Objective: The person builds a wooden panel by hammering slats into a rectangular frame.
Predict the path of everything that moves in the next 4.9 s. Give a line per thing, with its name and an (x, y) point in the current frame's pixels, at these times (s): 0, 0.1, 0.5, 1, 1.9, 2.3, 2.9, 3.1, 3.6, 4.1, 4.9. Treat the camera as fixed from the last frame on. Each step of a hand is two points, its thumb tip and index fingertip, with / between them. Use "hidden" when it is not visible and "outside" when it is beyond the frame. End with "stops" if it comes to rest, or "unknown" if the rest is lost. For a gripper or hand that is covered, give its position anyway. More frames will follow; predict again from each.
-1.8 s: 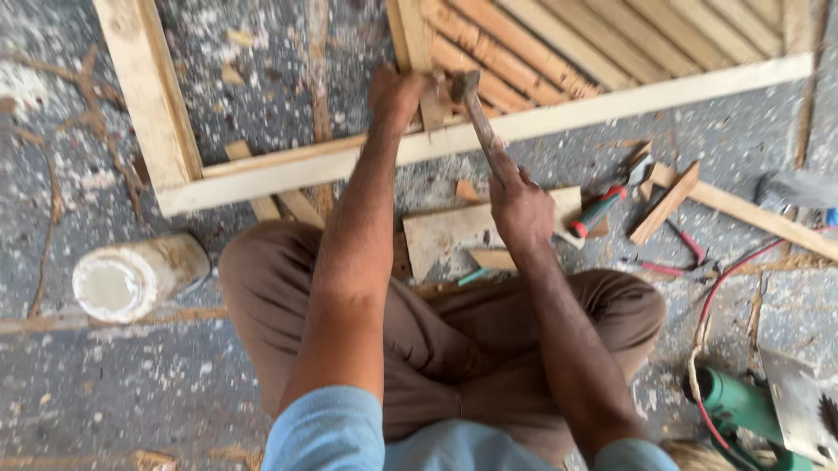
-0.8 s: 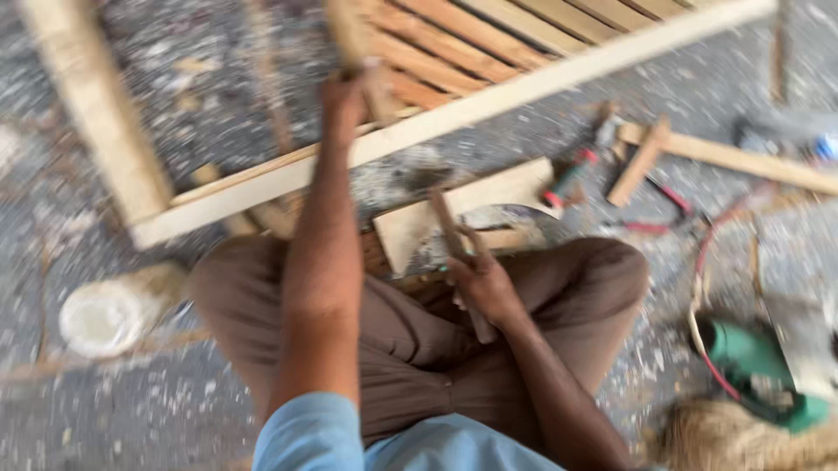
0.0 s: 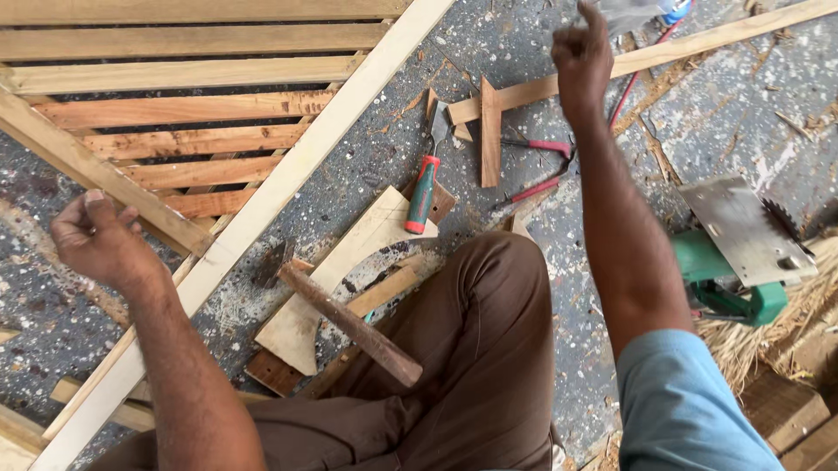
clear plastic bag of nails: (628, 13) (628, 13) (628, 13) (590, 36) (584, 32) (584, 25) (562, 54) stops
small metal nail: hidden hidden hidden hidden hidden hidden hidden hidden (347, 163) (276, 181) (190, 203)
left hand: (93, 198)/(94, 200) (93, 195)/(94, 197) (87, 190)/(95, 191) (90, 188)/(89, 181) (97, 191)/(102, 184) (99, 185)/(104, 187) (105, 182)/(110, 184) (113, 178)/(116, 179) (352, 176)/(349, 161) (205, 200)/(203, 194) (181, 189)/(179, 191)
right hand: (562, 47)/(579, 7) (563, 28)/outside (674, 5)/(673, 21) (637, 30)/(625, 28) (607, 33)/(607, 25) (613, 31)/(609, 10) (529, 50)/(536, 14) (543, 51)/(555, 14) (353, 165)/(357, 115) (312, 259)/(306, 230) (336, 329)/(335, 287)

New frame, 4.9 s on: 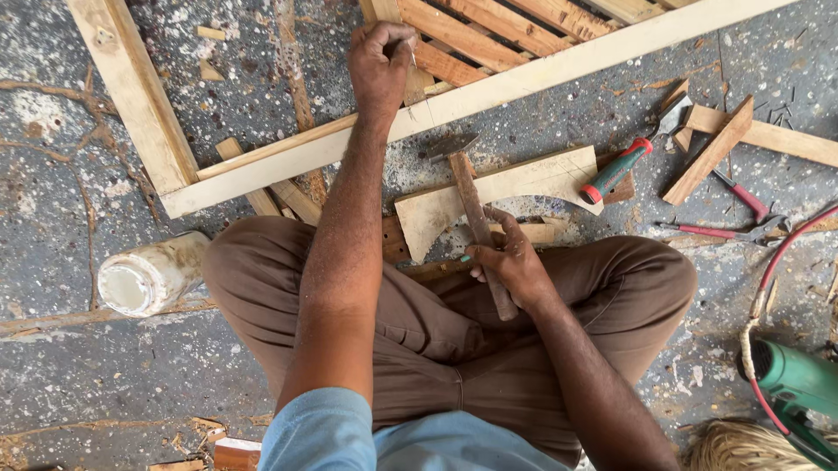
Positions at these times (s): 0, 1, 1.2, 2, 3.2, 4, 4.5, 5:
wooden-handled hammer: (478, 225) (483, 70) (472, 75) (482, 47) (480, 58) (522, 223) (524, 229) (524, 229)
red-handled pincers: (741, 221) (741, 221) (741, 221) (741, 221) (741, 221) (741, 221) (741, 221) (780, 239)
small metal nail: (412, 56) (418, 36) (415, 36) hidden hidden hidden hidden hidden
left hand: (414, 38)/(413, 39) (424, 36)/(407, 5) (422, 37)/(405, 3) (440, 54)/(355, 16) (445, 57)/(368, 22) (442, 49)/(370, 26) (419, 38)/(390, 23) (403, 39)/(384, 28)
right hand: (472, 248)/(485, 211) (481, 114)/(497, 60) (475, 116)/(481, 66) (475, 101)/(488, 54) (477, 95)/(477, 52) (500, 246)/(518, 193) (773, 262)/(809, 181) (786, 249)/(790, 214)

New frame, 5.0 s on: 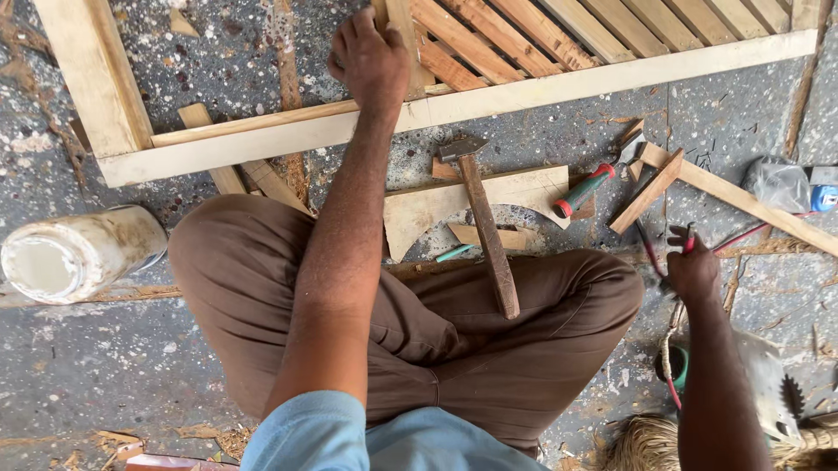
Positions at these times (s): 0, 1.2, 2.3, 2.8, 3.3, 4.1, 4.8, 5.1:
red-handled pincers: (670, 251) (432, 4) (433, 17) hidden hidden (656, 302) (636, 304) (636, 304)
left hand: (391, 29)/(372, 14) (382, 29)/(357, 13) (429, 83)/(425, 79) (471, 127)/(470, 88) (468, 130)/(474, 95) (492, 128)/(483, 76) (486, 124)/(484, 79) (482, 125)/(480, 79)
right hand: (674, 259)/(677, 232) outside outside unknown

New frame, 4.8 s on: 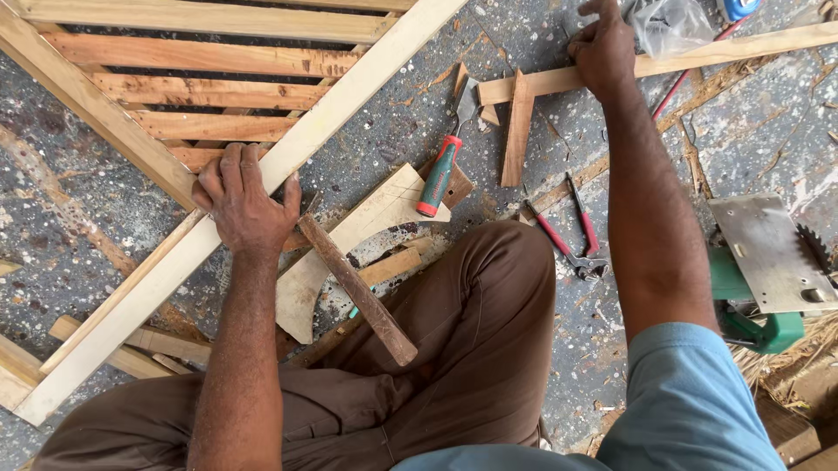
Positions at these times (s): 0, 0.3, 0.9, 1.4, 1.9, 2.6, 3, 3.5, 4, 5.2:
wooden-handled hammer: (351, 281) (351, 281) (351, 281) (351, 281) (351, 281) (332, 244) (242, 174) (243, 171) (228, 151) (226, 156)
small metal nail: hidden hidden hidden (363, 195) (176, 160) (180, 155) (171, 149) (169, 153) hidden hidden
left hand: (290, 179)/(251, 149) (289, 182)/(249, 151) (291, 171)/(275, 156) (360, 202)/(360, 189) (163, 139)/(163, 140) (173, 144)/(169, 144) (174, 149)/(130, 132) (176, 150)/(123, 132) (207, 156)/(104, 155) (207, 157)/(111, 159)
right hand: (580, 45)/(586, 14) (580, 47)/(577, 20) (563, 61)/(584, 19) (369, 196)/(363, 155) (339, 286)/(341, 239) (324, 286)/(327, 233) (254, 217)/(240, 168) (256, 205)/(232, 170) (239, 201)/(222, 161) (238, 190)/(211, 157)

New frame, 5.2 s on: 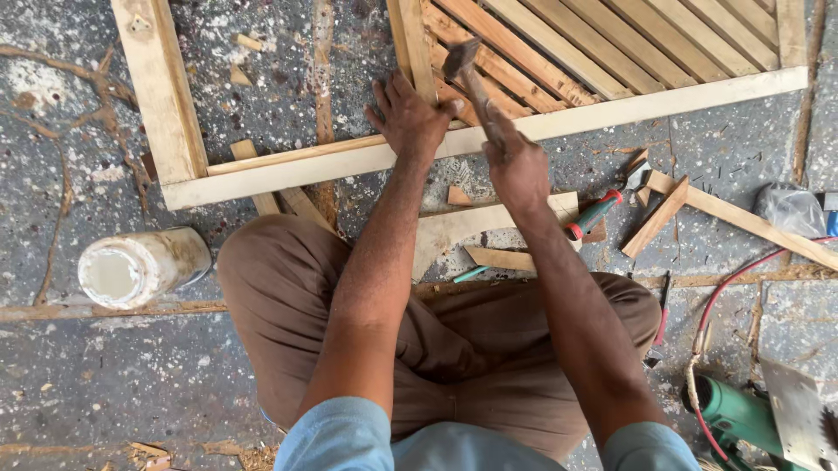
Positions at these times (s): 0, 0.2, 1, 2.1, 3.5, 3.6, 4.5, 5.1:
wooden-handled hammer: (487, 115) (490, 112) (498, 112) (577, 162) (577, 130) (576, 124) (599, 133) (558, 122)
left hand: (458, 109)/(394, 72) (460, 110)/(396, 73) (460, 104)/(396, 66) (429, 71)/(397, 69) (743, 157)/(746, 151) (733, 160)/(736, 155) (705, 146)/(718, 139) (603, 40)/(603, 31)
right hand: (488, 143)/(496, 109) (491, 148)/(497, 113) (497, 142)/(503, 104) (552, 181)/(582, 150) (534, 161)/(562, 132) (539, 149)/(569, 118) (558, 161)/(603, 127) (522, 150)/(553, 120)

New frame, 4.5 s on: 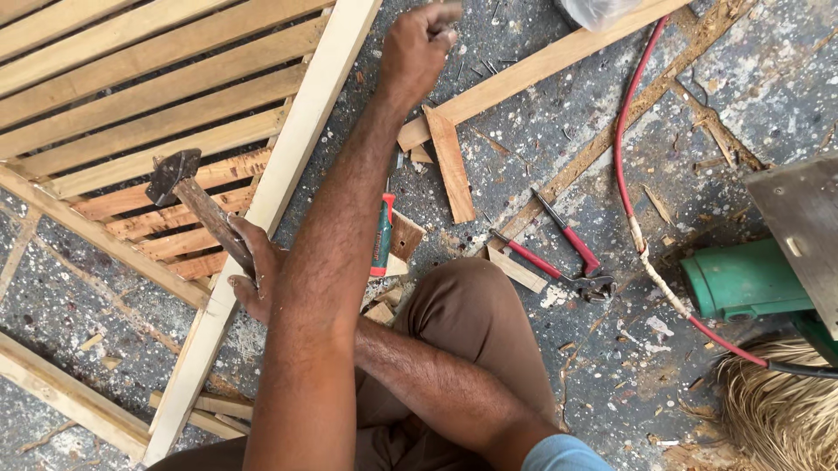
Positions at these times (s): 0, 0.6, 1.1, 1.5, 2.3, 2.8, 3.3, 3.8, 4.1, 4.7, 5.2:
wooden-handled hammer: (225, 235) (262, 205) (282, 217) (283, 224) (274, 235) (231, 251) (234, 243) (229, 236) (232, 253) (222, 237) (221, 245)
left hand: (455, 31)/(457, 12) (157, 169)/(147, 168) (200, 236)/(193, 236) (209, 227)/(206, 229) (214, 227)/(199, 229) (210, 229)/(180, 229) (210, 228)/(181, 228) (209, 230)/(175, 226) (203, 243)/(193, 247) (213, 231)/(220, 239) (213, 231)/(225, 242)
right hand: (234, 277)/(238, 215) (276, 238)/(268, 198) (275, 242)/(282, 190) (279, 245)/(283, 198) (284, 256)/(270, 217) (262, 269)/(235, 243) (256, 272)/(242, 240) (256, 264)/(242, 233) (252, 267)/(233, 239) (242, 276)/(233, 241) (244, 267)/(235, 238)

